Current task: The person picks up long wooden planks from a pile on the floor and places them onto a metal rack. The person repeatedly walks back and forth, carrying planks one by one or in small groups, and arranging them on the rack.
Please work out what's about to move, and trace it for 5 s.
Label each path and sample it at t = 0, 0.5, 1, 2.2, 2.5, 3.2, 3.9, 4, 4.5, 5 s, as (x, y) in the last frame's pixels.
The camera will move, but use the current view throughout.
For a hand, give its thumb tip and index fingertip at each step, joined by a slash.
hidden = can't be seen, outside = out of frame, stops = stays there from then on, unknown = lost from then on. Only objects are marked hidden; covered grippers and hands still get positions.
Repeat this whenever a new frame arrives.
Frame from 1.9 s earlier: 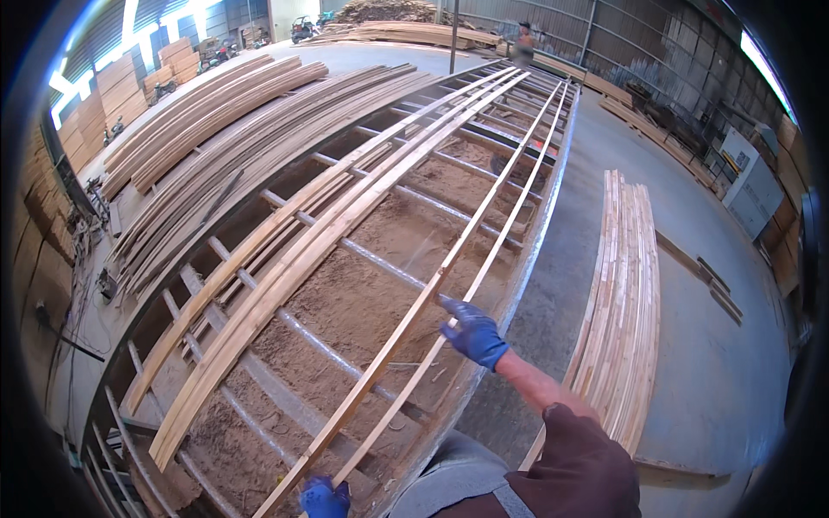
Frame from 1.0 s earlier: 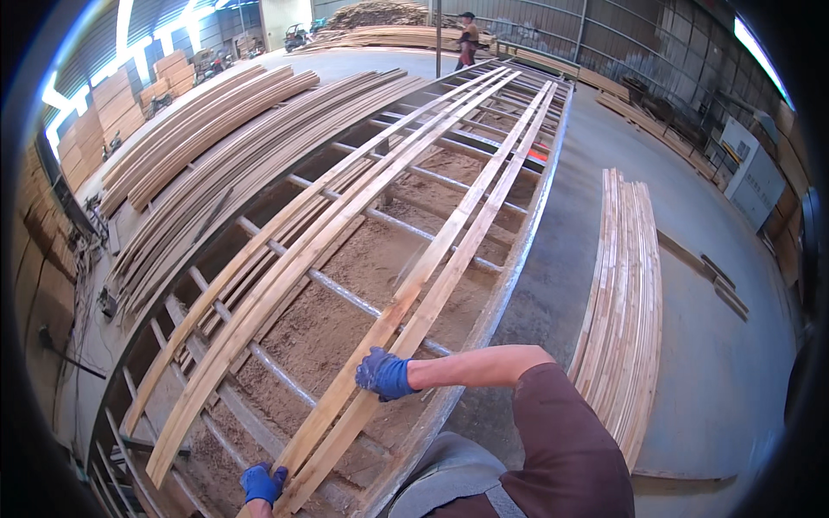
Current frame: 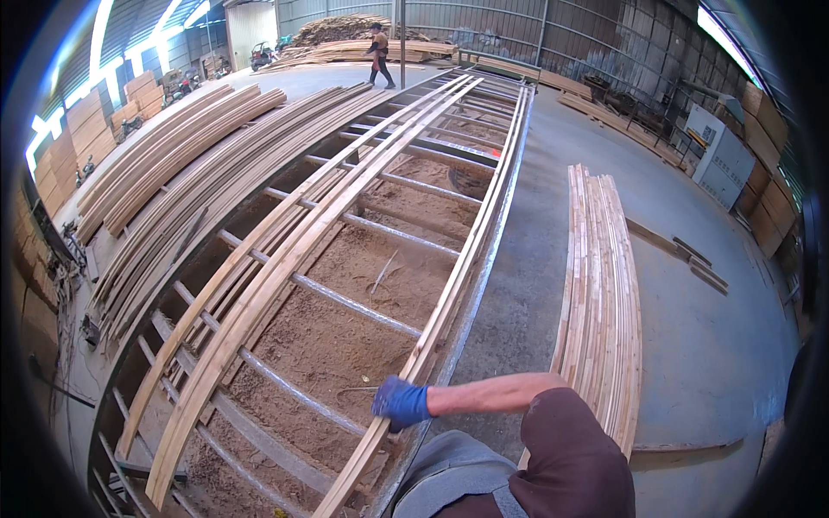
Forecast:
long wooden plank: (457, 269) (483, 240) (383, 241) stops
long wooden plank: (465, 273) (490, 243) (389, 246) stops
left hand: outside (369, 504)/(349, 495) (452, 276)/(440, 268) (549, 145)/(546, 144) (565, 136)/(562, 137) (541, 140)/(540, 145) (542, 123)/(542, 127) (545, 125)/(545, 128) (546, 117)/(547, 120) (526, 101)/(527, 104)
right hand: (395, 425)/(389, 410) (435, 377)/(428, 361) (534, 264)/(528, 264) (585, 185)/(584, 189) (599, 208)/(596, 210) (576, 146)/(575, 148) (563, 115)/(563, 117) (557, 108)/(557, 110) (561, 117)/(561, 119) (521, 93)/(521, 95)

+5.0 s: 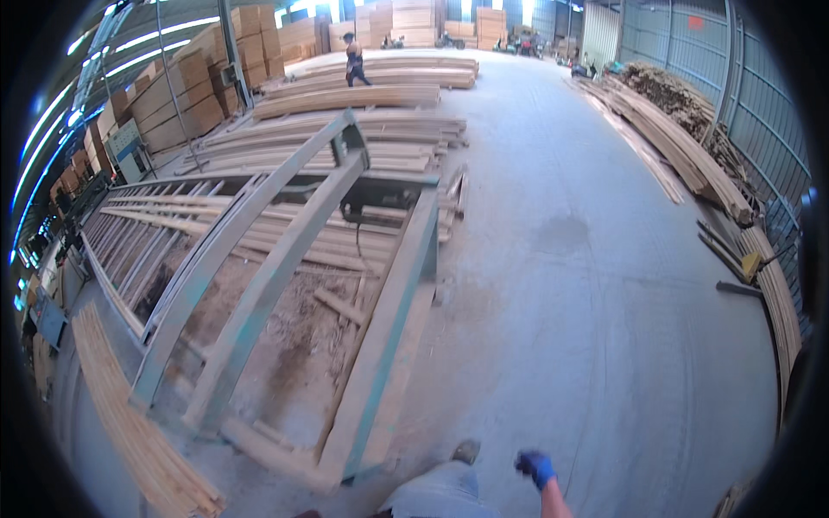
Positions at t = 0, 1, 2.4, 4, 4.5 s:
left hand: (418, 472)/(412, 475) (501, 290)/(498, 299) (495, 124)/(496, 126) (454, 85)/(455, 87) (451, 79)/(452, 81)
right hand: (523, 455)/(518, 458) (585, 276)/(582, 279) (545, 138)/(546, 141) (494, 95)/(495, 97) (469, 83)/(470, 85)

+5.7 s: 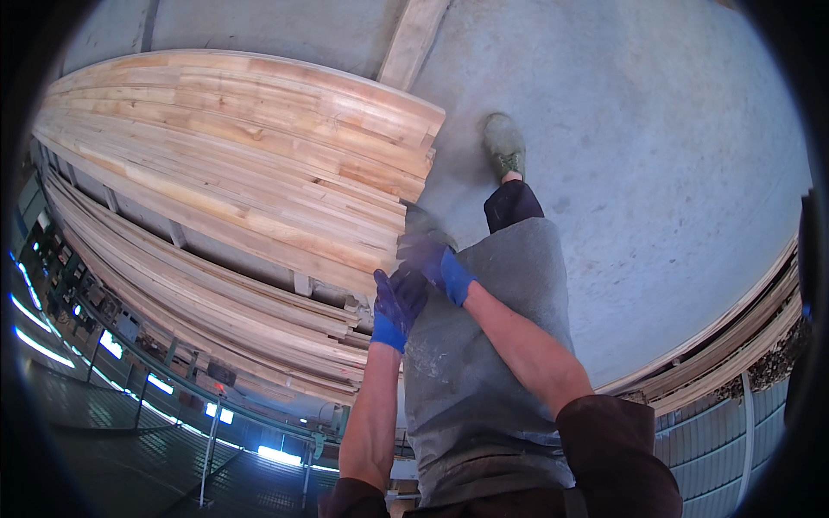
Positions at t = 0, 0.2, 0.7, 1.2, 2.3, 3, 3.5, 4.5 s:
bundle of long wooden planks: (240, 214) (240, 214) (253, 216) (254, 220) (251, 219) (249, 221) (253, 216) (272, 212)
left hand: (377, 271)/(407, 268) (376, 269)/(404, 264) (374, 275)/(402, 260) (376, 275)/(404, 263) (379, 273)/(405, 260) (383, 274)/(408, 262) (389, 272)/(417, 260) (468, 298)/(469, 286)
right hand: (404, 258)/(398, 243) (405, 259)/(399, 244) (405, 270)/(398, 257) (411, 263)/(404, 251) (413, 243)/(412, 232) (411, 224)/(417, 214) (412, 212)/(415, 210) (462, 224)/(463, 234)

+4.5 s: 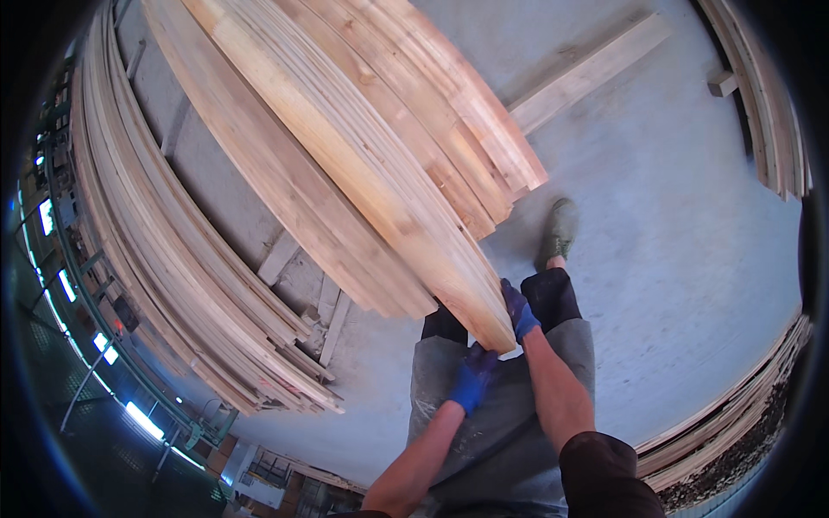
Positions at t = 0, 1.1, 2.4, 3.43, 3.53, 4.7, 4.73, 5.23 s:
bundle of long wooden planks: (350, 155) (367, 148) (314, 1) (478, 489) (463, 495) (382, 494) (380, 495) (365, 493)
left hand: (491, 351)/(491, 340) (452, 279)/(462, 273) (502, 402)/(510, 389) outside outside (464, 515)/(464, 512) (466, 511)/(467, 508) (444, 503)/(443, 502)
right hand: (505, 279)/(494, 289) (499, 268)/(492, 272) outside/(556, 511) (467, 482)/(474, 469) (451, 485)/(457, 474) (383, 497)/(384, 492) (381, 498)/(382, 493) (365, 498)/(367, 494)

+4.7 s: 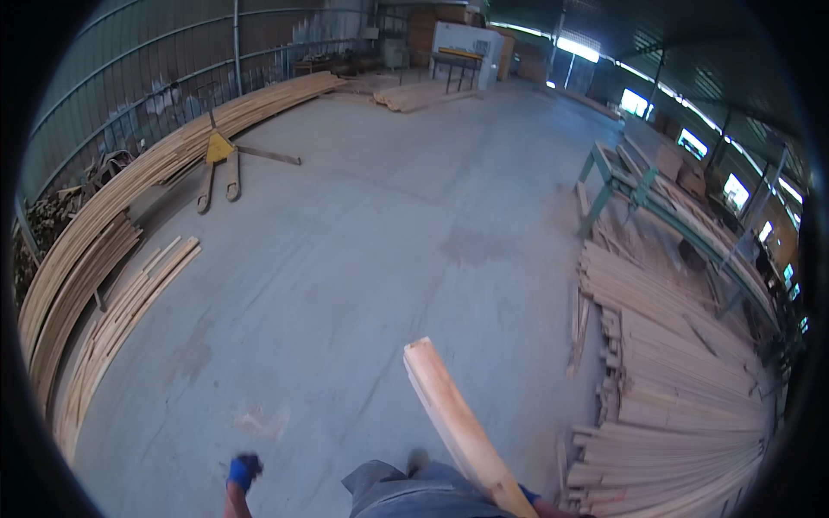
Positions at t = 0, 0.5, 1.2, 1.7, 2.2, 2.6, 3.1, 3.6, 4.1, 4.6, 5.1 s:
bundle of long wooden planks: (473, 443) (459, 315) (447, 216) (455, 176) (471, 155) (482, 139) (498, 125) (514, 123) (534, 123) (557, 128) (577, 135)
left hand: (254, 455)/(259, 460) (271, 326)/(274, 330) (319, 222)/(318, 229) (392, 128)/(392, 132) (389, 141)/(390, 145) (435, 108)/(435, 111) (440, 115)/(441, 117) (484, 101)/(484, 103) (491, 111)/(490, 113) (534, 109)/(533, 111) (547, 119)/(547, 119)
right hand: (481, 467)/(481, 475) (471, 344)/(472, 358) (456, 225)/(454, 236) (460, 179)/(456, 187) (473, 156)/(473, 161) (484, 139)/(484, 143) (501, 123)/(499, 127) (518, 122)/(516, 127) (539, 122)/(536, 126) (561, 127)/(557, 130) (579, 135)/(576, 137)

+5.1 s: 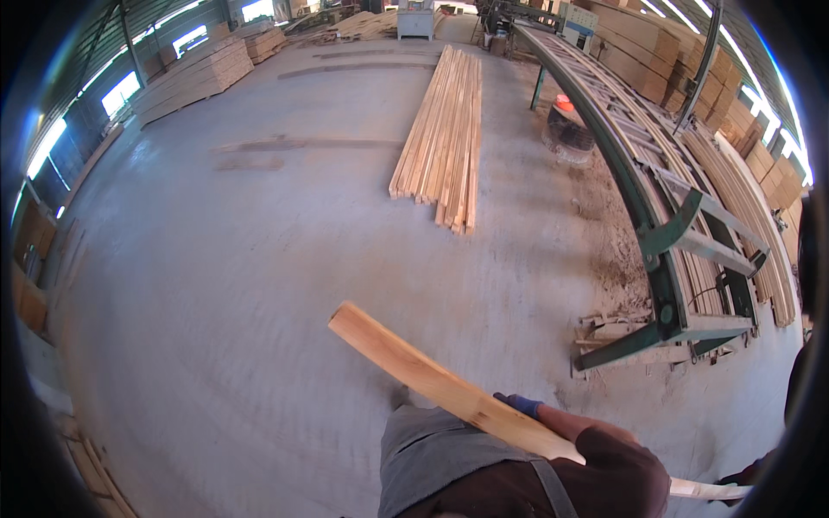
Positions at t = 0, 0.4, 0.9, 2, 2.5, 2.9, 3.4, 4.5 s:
bundle of long wooden planks: (473, 405) (458, 333) (464, 256) (484, 211) (503, 182) (517, 159) (525, 128) (522, 85)
left hand: outside (289, 390)/(299, 394) (330, 337)/(338, 345) (359, 229)/(360, 241) (387, 184)/(388, 193) (407, 174)/(408, 182) (436, 141)/(438, 142) (449, 86)/(450, 89)
right hand: (493, 397)/(495, 409) (475, 327)/(479, 340) (481, 249)/(481, 268) (506, 209)/(501, 225) (517, 188)/(515, 193) (532, 165)/(527, 170) (537, 132)/(533, 140) (526, 87)/(524, 90)

